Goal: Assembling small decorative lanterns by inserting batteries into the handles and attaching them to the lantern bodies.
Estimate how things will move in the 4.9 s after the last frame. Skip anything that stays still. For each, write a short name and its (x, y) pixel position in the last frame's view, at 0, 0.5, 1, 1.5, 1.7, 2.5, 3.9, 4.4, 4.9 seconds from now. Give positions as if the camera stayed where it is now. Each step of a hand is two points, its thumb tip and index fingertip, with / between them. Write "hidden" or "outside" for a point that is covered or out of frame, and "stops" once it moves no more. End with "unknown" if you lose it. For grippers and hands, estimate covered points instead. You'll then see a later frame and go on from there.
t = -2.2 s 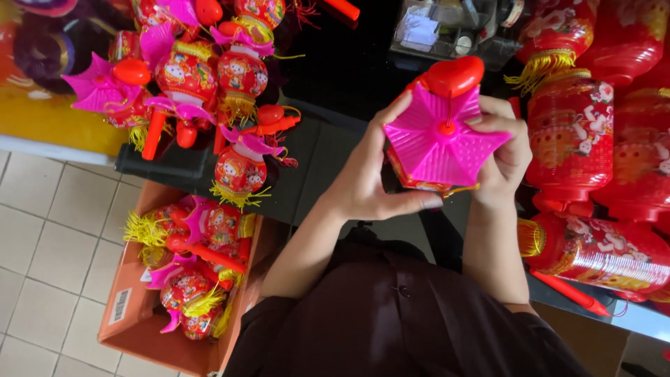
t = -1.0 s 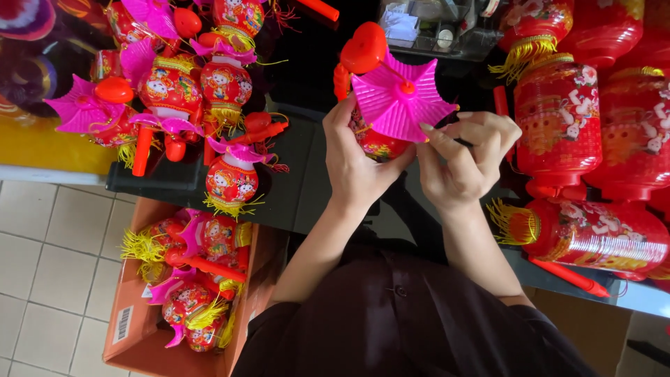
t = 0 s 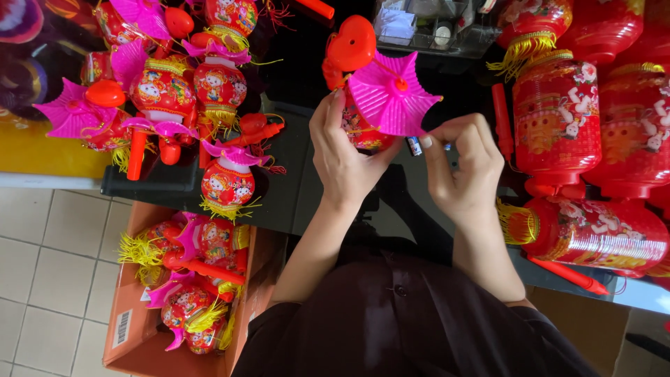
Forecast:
small red lantern with pink roof and red handle: (381, 101) (375, 98) (371, 131) (371, 154) (369, 166) (378, 182) (454, 120) stops
left hand: (403, 125)/(337, 91) (394, 133)/(329, 93) (390, 159)/(364, 101) (389, 179)/(374, 119) (389, 186)/(377, 125) (409, 212)/(413, 152) (381, 173)/(388, 197) (416, 195)/(426, 172) (392, 195)/(402, 187)
right hand: (429, 132)/(431, 140) (405, 190)/(402, 185) (410, 166)/(414, 168) (427, 157)/(427, 151) (456, 156)/(445, 149) (442, 240)/(426, 139) (453, 141)/(477, 99) (441, 143)/(471, 101) (456, 139)/(481, 101)

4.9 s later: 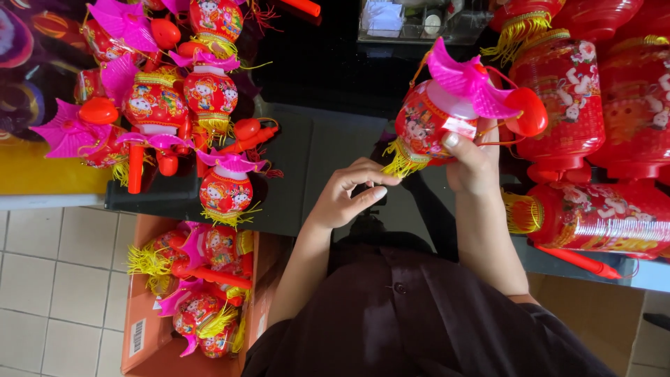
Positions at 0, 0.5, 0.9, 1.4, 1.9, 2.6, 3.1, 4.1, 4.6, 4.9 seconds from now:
small red lantern with pink roof and red handle: (446, 109) (453, 105) (461, 101) (456, 109) (467, 110) (462, 98) (446, 105) (445, 114) stops
left hand: (386, 191)/(396, 182) (411, 173)/(397, 155) (400, 168)/(393, 169) (403, 159)/(400, 149) (400, 168)/(373, 105) (403, 177)/(375, 113) (415, 160)/(382, 103) (416, 164)/(402, 126) (419, 167)/(404, 134) (417, 161)/(401, 137)
right hand: (447, 130)/(471, 88) (466, 118)/(477, 87) (473, 116)/(488, 82) (473, 121)/(474, 82) (469, 146)/(488, 77) (483, 111)/(478, 76) (458, 121)/(460, 81) (446, 138)/(463, 99) (444, 136)/(464, 98) (440, 133)/(461, 97)

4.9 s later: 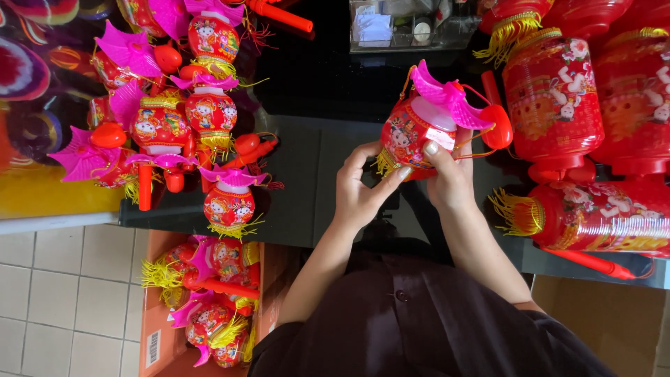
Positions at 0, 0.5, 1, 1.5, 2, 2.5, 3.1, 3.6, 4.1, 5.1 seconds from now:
small red lantern with pink roof and red handle: (427, 126) (418, 136) (420, 138) (432, 131) (429, 141) (418, 149) (427, 161) (411, 174) (404, 162) (365, 166)
left hand: (408, 172)/(391, 148) (413, 197)/(394, 142) (396, 180)/(402, 193) (383, 189)/(372, 163) (386, 176)/(378, 167) (370, 158)/(364, 140) (355, 167)/(350, 141) (361, 163)/(360, 151) (384, 213)/(368, 142) (376, 197)/(357, 147)
right hand: (428, 143)/(448, 107) (401, 163)/(426, 117) (398, 174)/(417, 120) (410, 179)/(426, 116) (400, 196)/(410, 124) (394, 209)/(397, 128) (404, 218)/(398, 126) (410, 238)/(396, 137) (402, 250)/(379, 143) (422, 184)/(408, 158)

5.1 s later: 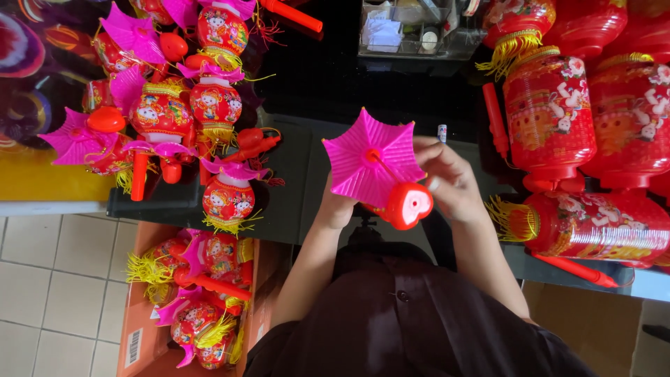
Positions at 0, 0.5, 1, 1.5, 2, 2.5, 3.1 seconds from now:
small red lantern with pink roof and red handle: (375, 163) (404, 193) (364, 137) (363, 137) (371, 137) (358, 141) (332, 129)
left hand: (384, 194)/(367, 144) (381, 191)/(361, 146) (368, 169)/(349, 130) (363, 164)/(345, 129) (384, 170)/(346, 135) (369, 169)/(333, 142) (336, 142)/(317, 128)
right hand: (430, 184)/(416, 158) (419, 159)/(417, 161) (433, 158)/(421, 140) (411, 159)/(410, 163) (394, 169)/(408, 149) (394, 180)/(408, 162) (419, 179)/(404, 172)

